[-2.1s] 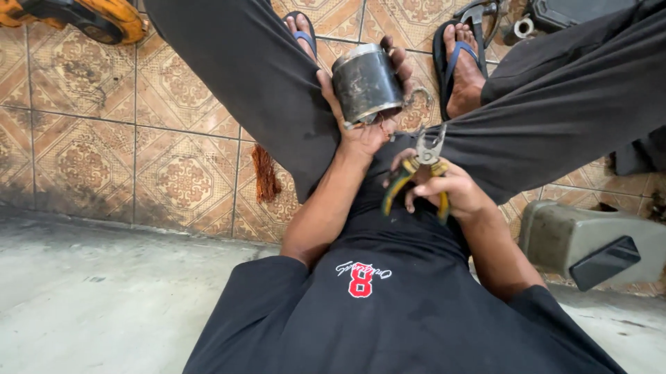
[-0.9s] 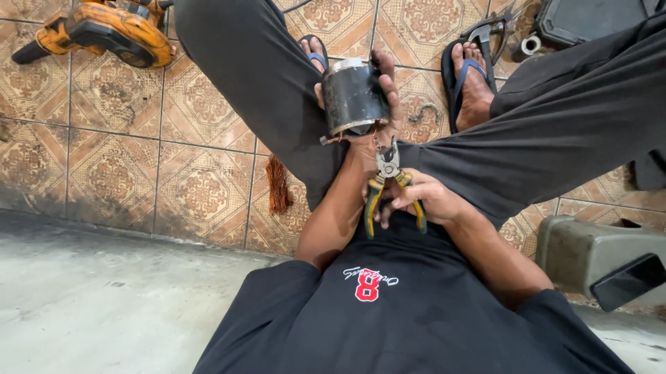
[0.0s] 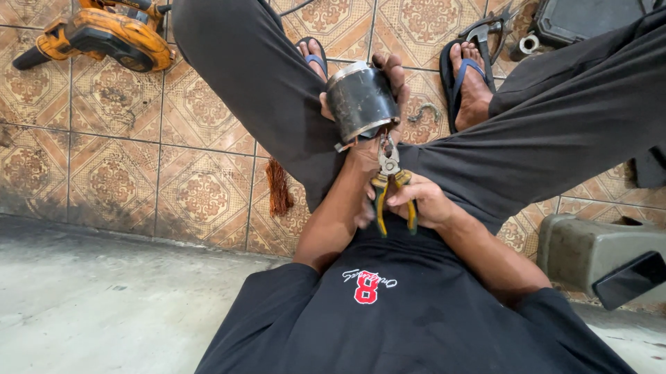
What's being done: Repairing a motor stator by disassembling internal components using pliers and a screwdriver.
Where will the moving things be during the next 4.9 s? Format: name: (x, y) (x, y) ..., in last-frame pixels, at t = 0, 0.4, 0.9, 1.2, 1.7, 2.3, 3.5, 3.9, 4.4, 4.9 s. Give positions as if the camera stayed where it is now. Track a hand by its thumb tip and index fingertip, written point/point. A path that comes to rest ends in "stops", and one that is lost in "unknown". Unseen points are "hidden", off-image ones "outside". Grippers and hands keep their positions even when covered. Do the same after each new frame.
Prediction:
black cylindrical motor stator: (362, 101) (392, 92) (414, 90) (381, 88) (382, 102) (386, 103) (354, 98) (358, 89) (372, 96) (373, 102)
yellow and green handled pliers: (391, 177) (426, 164) (479, 130) (447, 186) (423, 173) (429, 162) (645, 142) (507, 176) (523, 200) (523, 200)
small dark metal pliers: hidden hidden hidden hidden hidden hidden hidden hidden (481, 156) (499, 145)
left hand: (319, 98)/(376, 56) (353, 88)/(395, 57) (387, 86)/(373, 61) (340, 88)/(395, 55) (339, 98)/(377, 58) (350, 100)/(374, 58) (316, 87)/(367, 65) (327, 74)/(382, 51) (343, 76)/(391, 56) (338, 87)/(384, 63)
right hand: (395, 201)/(373, 192) (420, 185)/(422, 185) (496, 142)/(514, 118) (456, 213)/(413, 178) (416, 193)/(370, 173) (414, 183)/(414, 168) (601, 161)/(607, 145) (486, 190)/(498, 191) (474, 159)/(485, 157) (498, 152)/(492, 161)

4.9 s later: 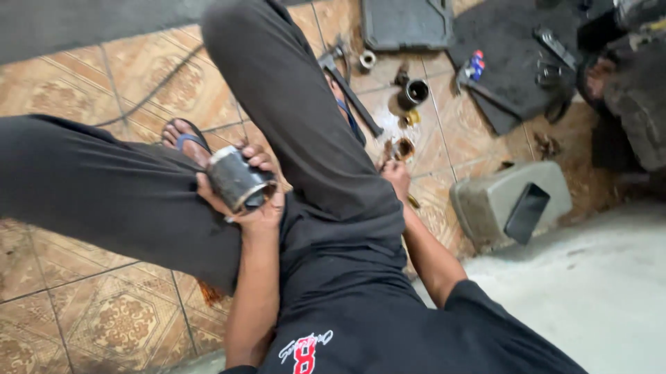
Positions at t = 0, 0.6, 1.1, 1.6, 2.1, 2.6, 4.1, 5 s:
black cylindrical motor stator: (239, 180) (264, 170) (256, 167) (251, 171) (257, 164) (264, 164) (266, 155) (266, 158)
small dark metal pliers: (389, 154) (396, 139) (330, 171) (330, 168) (309, 187) (296, 181) (297, 175) (289, 182)
left hand: (196, 180)/(234, 142) (229, 163)/(263, 143) (216, 163)/(255, 130) (210, 165)/(251, 135) (219, 158)/(252, 136) (235, 155)/(261, 138) (237, 140)/(257, 133) (238, 145)/(262, 133)
right hand: (390, 160)/(391, 168) (425, 129)/(424, 138) (345, 169)/(333, 179) (340, 166)/(332, 171) (321, 194)/(339, 210) (310, 185)/(327, 197) (309, 171)/(312, 184) (296, 189)/(297, 199)

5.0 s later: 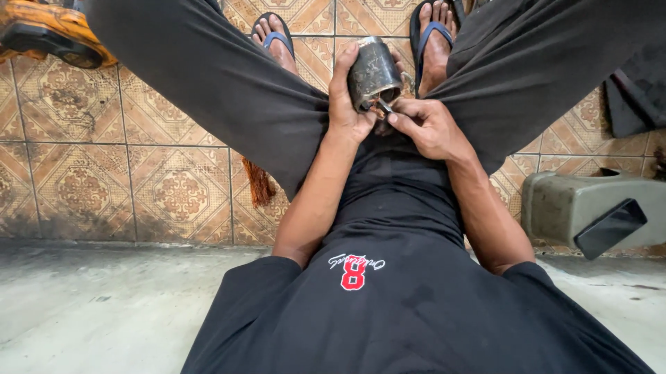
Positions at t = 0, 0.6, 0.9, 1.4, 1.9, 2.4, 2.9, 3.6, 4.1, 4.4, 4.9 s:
black cylindrical motor stator: (374, 74) (381, 76) (377, 75) (380, 75) (375, 73) (371, 71) (369, 70) (362, 69) (363, 70) (363, 70) (350, 69)
small dark metal pliers: (387, 108) (391, 110) (388, 106) (391, 105) (385, 100) (381, 99) (381, 97) (380, 95) (381, 95) (381, 95) (378, 117)
left hand: (352, 49)/(378, 44) (363, 48)/(382, 45) (357, 49)/(378, 48) (361, 49)/(380, 48) (353, 48)/(370, 44) (346, 50)/(362, 40) (345, 48)/(362, 40) (334, 49)/(349, 40) (336, 50)/(352, 39) (336, 49)/(355, 41) (319, 47)/(345, 39)
right hand: (392, 118)/(388, 130) (403, 101)/(412, 126) (390, 111)/(388, 106) (398, 116)/(400, 122) (390, 113)/(393, 113) (379, 105)/(394, 108) (391, 94)/(399, 110) (388, 103)/(387, 105) (390, 95)/(397, 106) (389, 97)/(399, 107) (383, 123)/(397, 122)

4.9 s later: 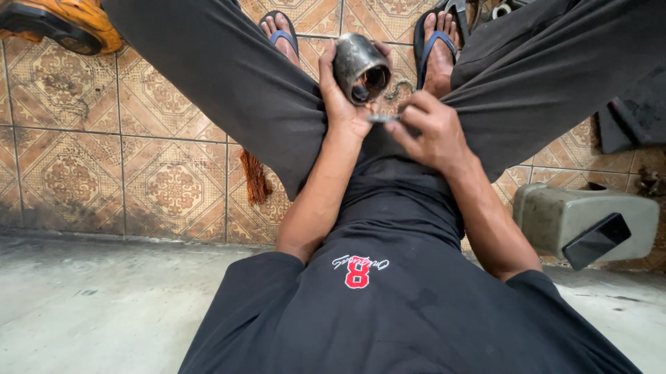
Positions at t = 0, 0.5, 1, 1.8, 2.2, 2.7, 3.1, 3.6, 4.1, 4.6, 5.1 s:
black cylindrical motor stator: (360, 69) (367, 68) (377, 65) (372, 71) (371, 71) (374, 74) (375, 77) (382, 79) (349, 59) (368, 69) (363, 73)
yellow and green handled pliers: hidden hidden (491, 178) (512, 136) (488, 122) (417, 130) (415, 122) (408, 126) (408, 126) (427, 114) (419, 113)
left hand: (330, 45)/(357, 38) (325, 46)/(382, 42) (347, 40)/(392, 36) (338, 46)/(374, 47) (334, 53)/(380, 43) (339, 54)/(382, 45) (340, 54)/(385, 47) (349, 58)/(383, 49) (319, 39)/(354, 28) (341, 36)/(374, 35) (330, 49)/(375, 45)
right hand: (390, 124)/(403, 125) (573, 134)/(578, 125) (498, 155)/(501, 157) (531, 133)/(521, 148) (509, 132)/(493, 156) (435, 138)/(424, 144) (436, 125)/(432, 143) (421, 131)/(412, 145) (426, 136)/(422, 158) (420, 135)/(424, 145) (412, 140)/(417, 149)

